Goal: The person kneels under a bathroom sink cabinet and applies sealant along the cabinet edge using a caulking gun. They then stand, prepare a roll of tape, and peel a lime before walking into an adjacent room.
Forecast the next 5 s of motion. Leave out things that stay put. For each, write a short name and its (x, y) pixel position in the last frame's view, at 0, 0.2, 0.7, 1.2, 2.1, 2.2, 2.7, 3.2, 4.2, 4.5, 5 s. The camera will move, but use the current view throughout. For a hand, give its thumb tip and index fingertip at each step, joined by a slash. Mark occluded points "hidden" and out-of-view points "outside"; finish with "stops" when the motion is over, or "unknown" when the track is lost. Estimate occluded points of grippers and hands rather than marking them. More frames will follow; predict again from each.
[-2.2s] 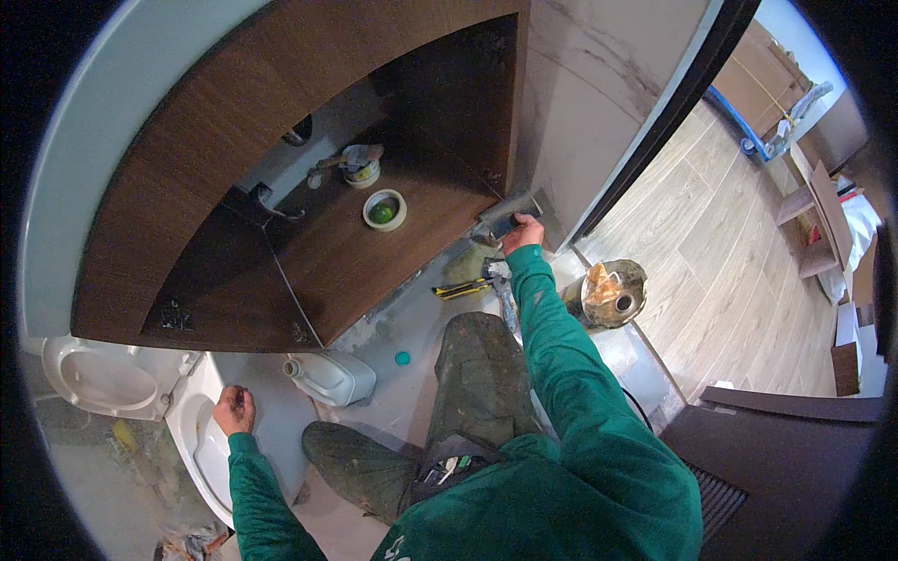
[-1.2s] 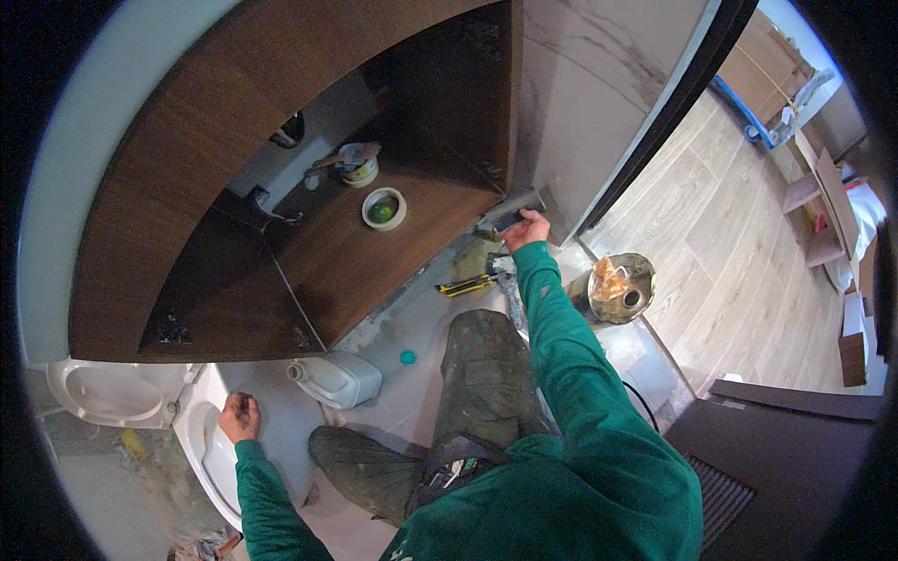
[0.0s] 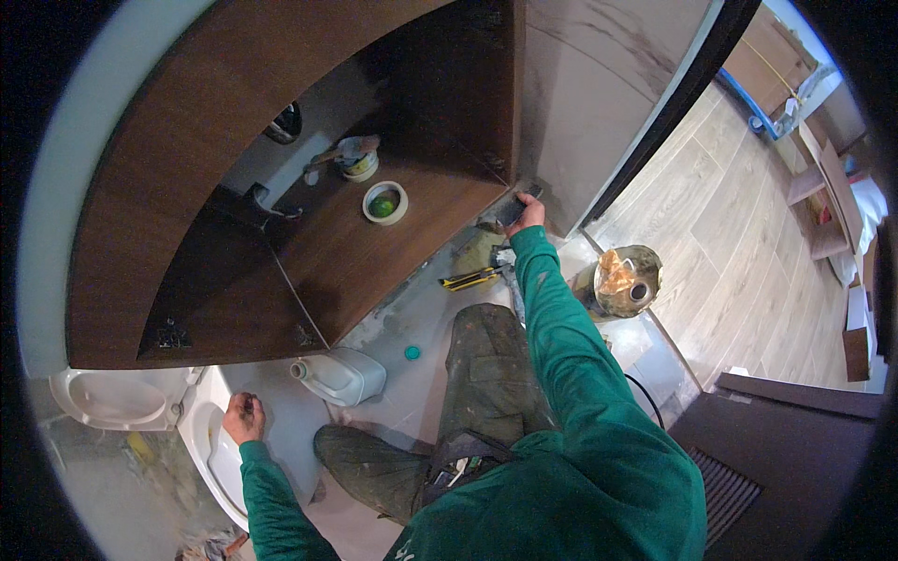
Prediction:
dark gray flat scraper: (514, 206) (514, 207) (510, 206) (506, 210) (419, 276) (443, 257) (388, 318) (550, 317) (486, 273) (414, 296) (468, 281)
left hand: (253, 401)/(250, 400) (253, 397)/(249, 397) (252, 396)/(250, 395) (252, 396)/(249, 395) (251, 393)/(248, 393) (251, 396)/(248, 396) (262, 381)/(253, 378) (342, 297)/(368, 295) (374, 356)/(381, 349) (356, 455)/(357, 448) (336, 373)/(334, 374)
right hand: (520, 195)/(516, 195) (520, 193)/(514, 188) (520, 194)/(514, 192) (519, 198)/(514, 194) (422, 264)/(427, 268) (441, 249)/(447, 252) (390, 313)/(397, 311) (545, 314)/(541, 313) (492, 260)/(484, 259) (415, 281)/(412, 279) (472, 276)/(459, 270)

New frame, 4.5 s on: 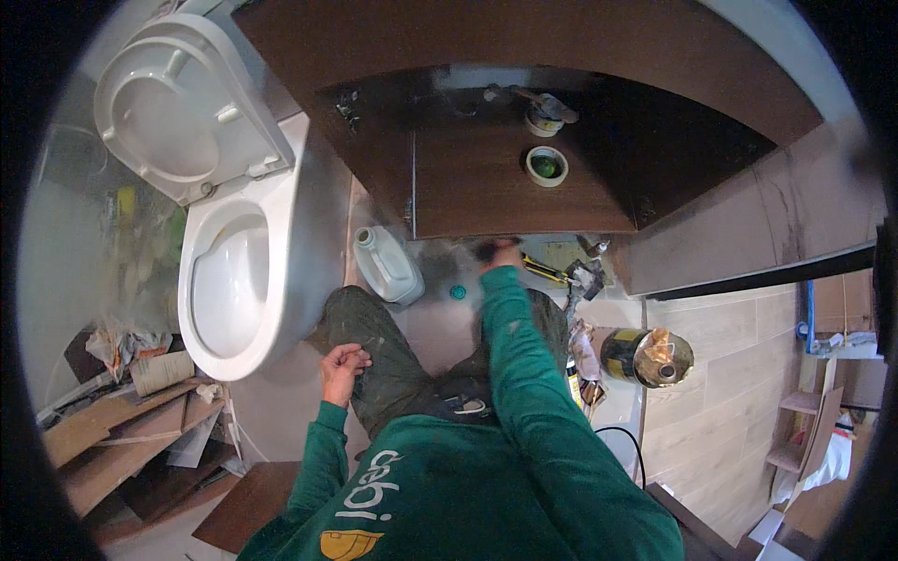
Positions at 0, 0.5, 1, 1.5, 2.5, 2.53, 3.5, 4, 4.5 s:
dark gray flat scraper: (490, 252) (545, 275) (472, 247) (513, 281) stops
teal bottle cap: (457, 292) (457, 292) (457, 292) (457, 292) (428, 305) (432, 304) (379, 250) (357, 227) (366, 230)
gray caulking gun with sealant tube: (574, 384) (574, 384) (574, 384) (574, 384) (574, 384) (574, 384) (559, 367) (578, 375) (610, 357)
left hand: (359, 349)/(361, 344) (383, 266)/(377, 264) (367, 264)/(360, 257) (367, 335)/(343, 316) (414, 304)/(420, 300) (417, 302)/(423, 298) (358, 218)/(353, 211) (358, 230)/(354, 216) (395, 260)/(395, 241)
right hand: (497, 241)/(495, 238) (550, 272)/(541, 260) (483, 240)/(480, 238) (523, 271)/(526, 271) (425, 316)/(435, 287) (429, 316)/(438, 287) (548, 380)/(570, 368) (566, 383)/(588, 370) (596, 369)/(613, 351)

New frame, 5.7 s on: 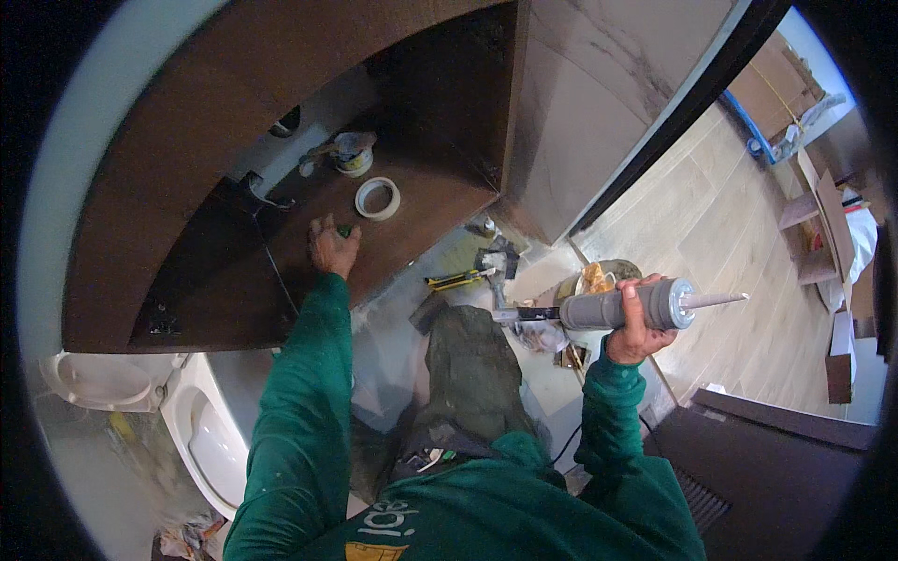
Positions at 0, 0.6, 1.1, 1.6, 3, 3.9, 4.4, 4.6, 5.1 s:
gray caulking gun with sealant tube: (617, 309) (587, 283) (397, 474) (342, 554) (428, 510) (474, 531) outside outside outside
roll of masking tape: (376, 199) (370, 187) (337, 313) (287, 362) (350, 369) (345, 340) (269, 382) (256, 418) (296, 420)
green lime: (344, 231) hidden hidden hidden (236, 380) stops
strip of masking tape: hidden hidden hidden hidden (269, 365) (305, 422) (254, 439) (239, 444) (209, 453)
left hand: (353, 229)/(330, 212) (371, 214)/(368, 198) (298, 338)/(311, 289) (276, 334)/(281, 304) (264, 359)/(276, 344) (332, 408)/(227, 367) (277, 435)/(245, 450) (186, 381)/(201, 376) (170, 406)/(133, 376)
right hand: (627, 289)/(664, 275) (603, 272)/(639, 240) (441, 414)/(399, 363) (401, 492)/(346, 469) (478, 476)/(434, 425) (583, 524)/(511, 412) outside/(401, 487) outside/(335, 488) outside/(386, 490)

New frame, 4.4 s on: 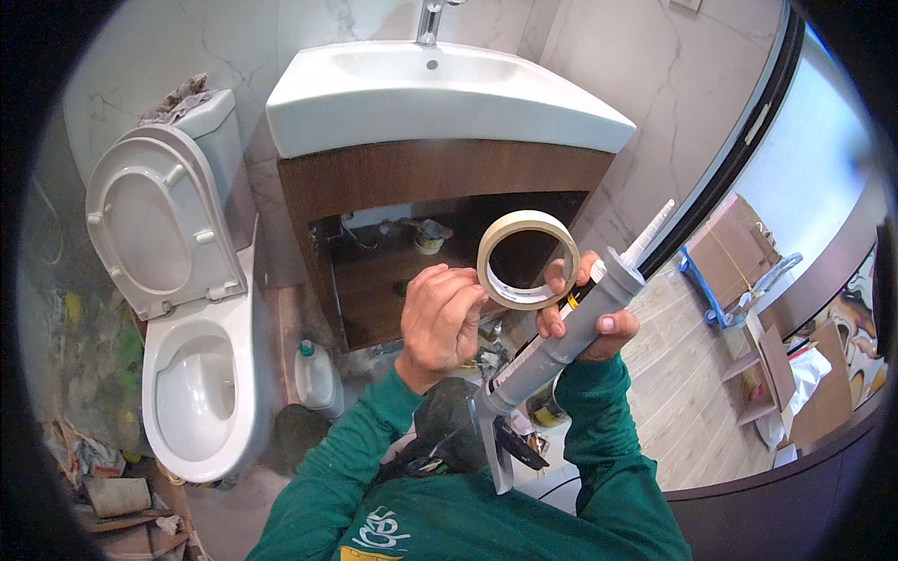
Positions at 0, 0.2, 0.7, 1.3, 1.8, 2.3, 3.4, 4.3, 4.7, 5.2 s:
gray caulking gun with sealant tube: (564, 339) (553, 345) (568, 344) (503, 324) (497, 326) (477, 332) (484, 340) (484, 351) (487, 345) (453, 390)
roll of masking tape: (528, 259) (506, 273) (517, 283) (496, 287) (483, 290) (475, 296) (478, 304) (480, 318) (487, 314) (456, 353)
strip of masking tape: (452, 304) (433, 305) (386, 307) (448, 289) (430, 304) (431, 276) (426, 292) (433, 321) (436, 309) (452, 306)
left hand: (486, 297)/(479, 289) (433, 254)/(433, 260) (409, 257)/(388, 226) (451, 275)/(439, 207) (431, 267)/(415, 241) (425, 291)/(433, 286) (424, 277)/(436, 276) (441, 307)/(445, 303) (426, 317)/(431, 310) (352, 317)/(371, 382)
right hand: (609, 324)/(585, 276) (598, 324)/(566, 277) (610, 323)/(576, 283) (497, 348)/(506, 316) (494, 348)/(504, 316) (475, 352)/(483, 313) (478, 358)/(488, 321) (484, 370)/(488, 333) (487, 364)/(494, 328) (453, 413)/(447, 367)

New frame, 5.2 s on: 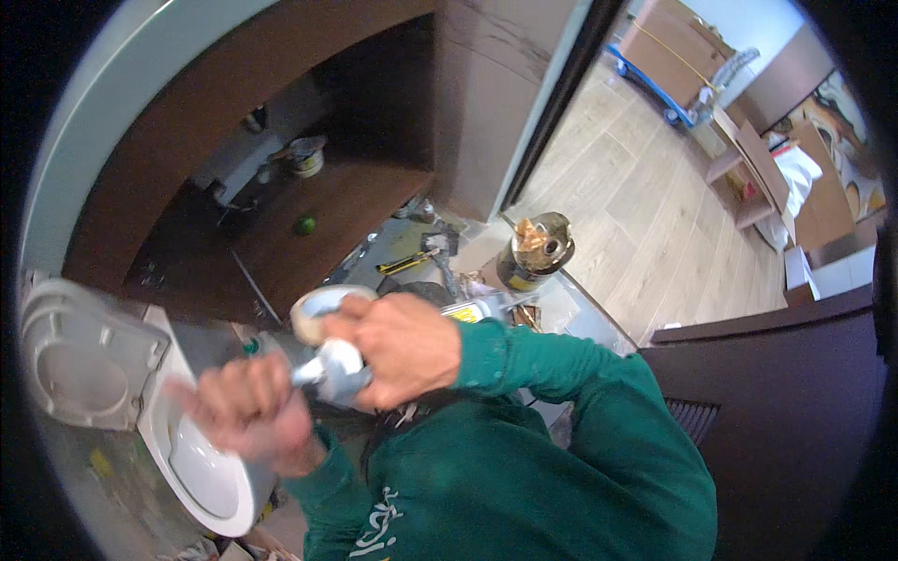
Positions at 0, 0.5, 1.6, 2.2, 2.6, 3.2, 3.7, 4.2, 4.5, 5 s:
gray caulking gun with sealant tube: (337, 372) (404, 262) (513, 337) (593, 282) (656, 257) (595, 237) (458, 250) (469, 237) (466, 255) (462, 266)
roll of masking tape: (331, 311) hidden (521, 317) (567, 223) (662, 173) (595, 152) (520, 200) (492, 219) (482, 226) (478, 244)
strip of masking tape: (299, 257) (315, 241) hidden (591, 161) (748, 116) (519, 156) (442, 183) (455, 172) (457, 193) (452, 211)
left hand: (169, 385)/(235, 428) (284, 228)/(313, 207) (415, 313)/(411, 306) (327, 380)/(330, 378) (331, 369)/(334, 366) (336, 374)/(337, 371) (321, 411)/(324, 409) (333, 403)/(335, 403) (333, 408)/(335, 409) (337, 411)/(337, 411)
right hand: (364, 385)/(329, 335) (421, 304)/(411, 265) (511, 351)/(522, 326) (570, 257)/(585, 233) (677, 176)/(678, 179) (576, 180)/(594, 166) (440, 230)/(466, 217) (453, 219)/(477, 209) (452, 235)/(476, 227) (449, 250)/(472, 240)

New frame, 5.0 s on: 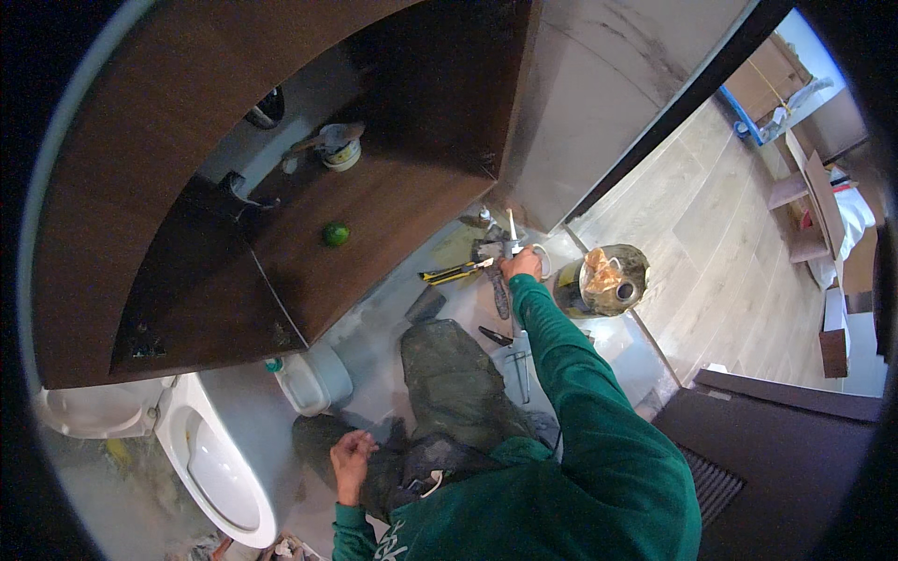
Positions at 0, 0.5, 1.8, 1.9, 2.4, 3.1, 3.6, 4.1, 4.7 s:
roll of masking tape: (537, 261) (538, 266) (364, 188) stops
green lime: (335, 234) (335, 234) (337, 246) (323, 302) (384, 438) (412, 443) (435, 443) (482, 464) (451, 472)
left hand: (366, 437)/(366, 434) (370, 440)/(369, 438) (354, 454)/(353, 446) (345, 442)/(338, 432) (399, 442)/(373, 426) (419, 450)/(392, 443) (439, 445)/(415, 441) (494, 467)/(465, 457) (461, 483)/(438, 487)
right hand: (502, 259)/(528, 250) (498, 263)/(524, 257) (334, 252)/(335, 223) (329, 298)/(331, 277) (376, 416)/(376, 414) (397, 432)/(395, 423) (417, 438)/(414, 424) (459, 439)/(455, 441) (441, 462)/(432, 454)

